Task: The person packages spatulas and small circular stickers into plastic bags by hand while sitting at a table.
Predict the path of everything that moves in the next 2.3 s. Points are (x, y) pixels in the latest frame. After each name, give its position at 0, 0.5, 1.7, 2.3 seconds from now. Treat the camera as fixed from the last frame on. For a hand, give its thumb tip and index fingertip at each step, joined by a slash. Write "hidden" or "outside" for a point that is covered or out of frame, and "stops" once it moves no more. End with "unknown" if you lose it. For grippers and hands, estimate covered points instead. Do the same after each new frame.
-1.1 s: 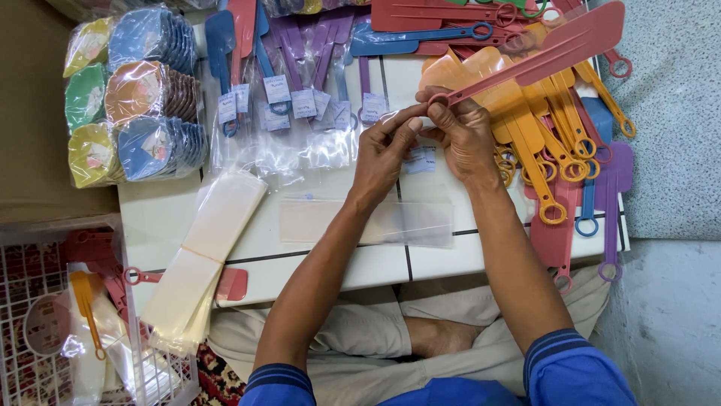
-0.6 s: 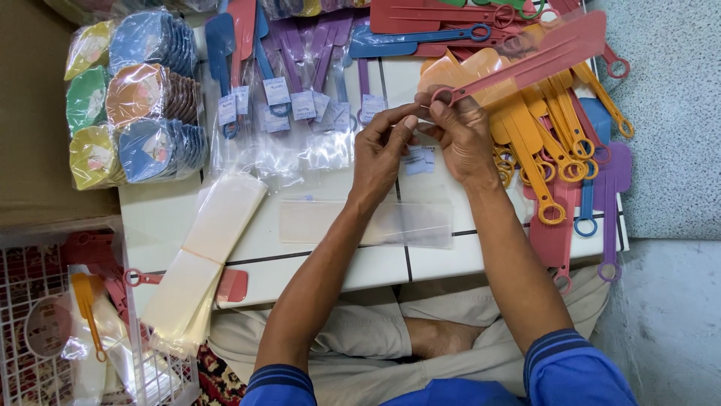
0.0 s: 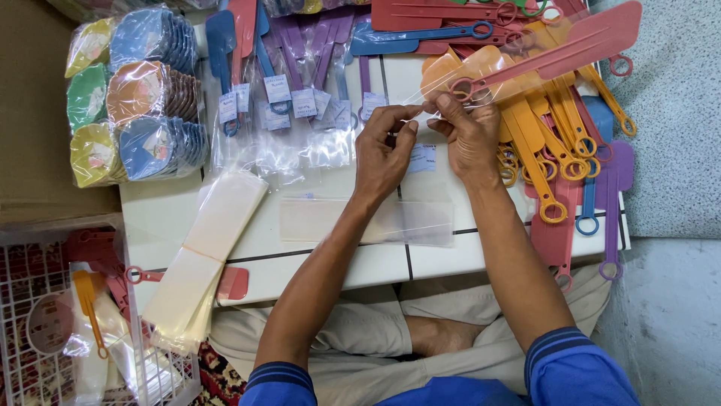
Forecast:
small white printed label: (421, 159) (420, 153) (396, 122) (397, 105)
left hand: (411, 118)/(417, 107) (433, 158)/(417, 136) (409, 120)/(399, 118) (396, 111)/(390, 104)

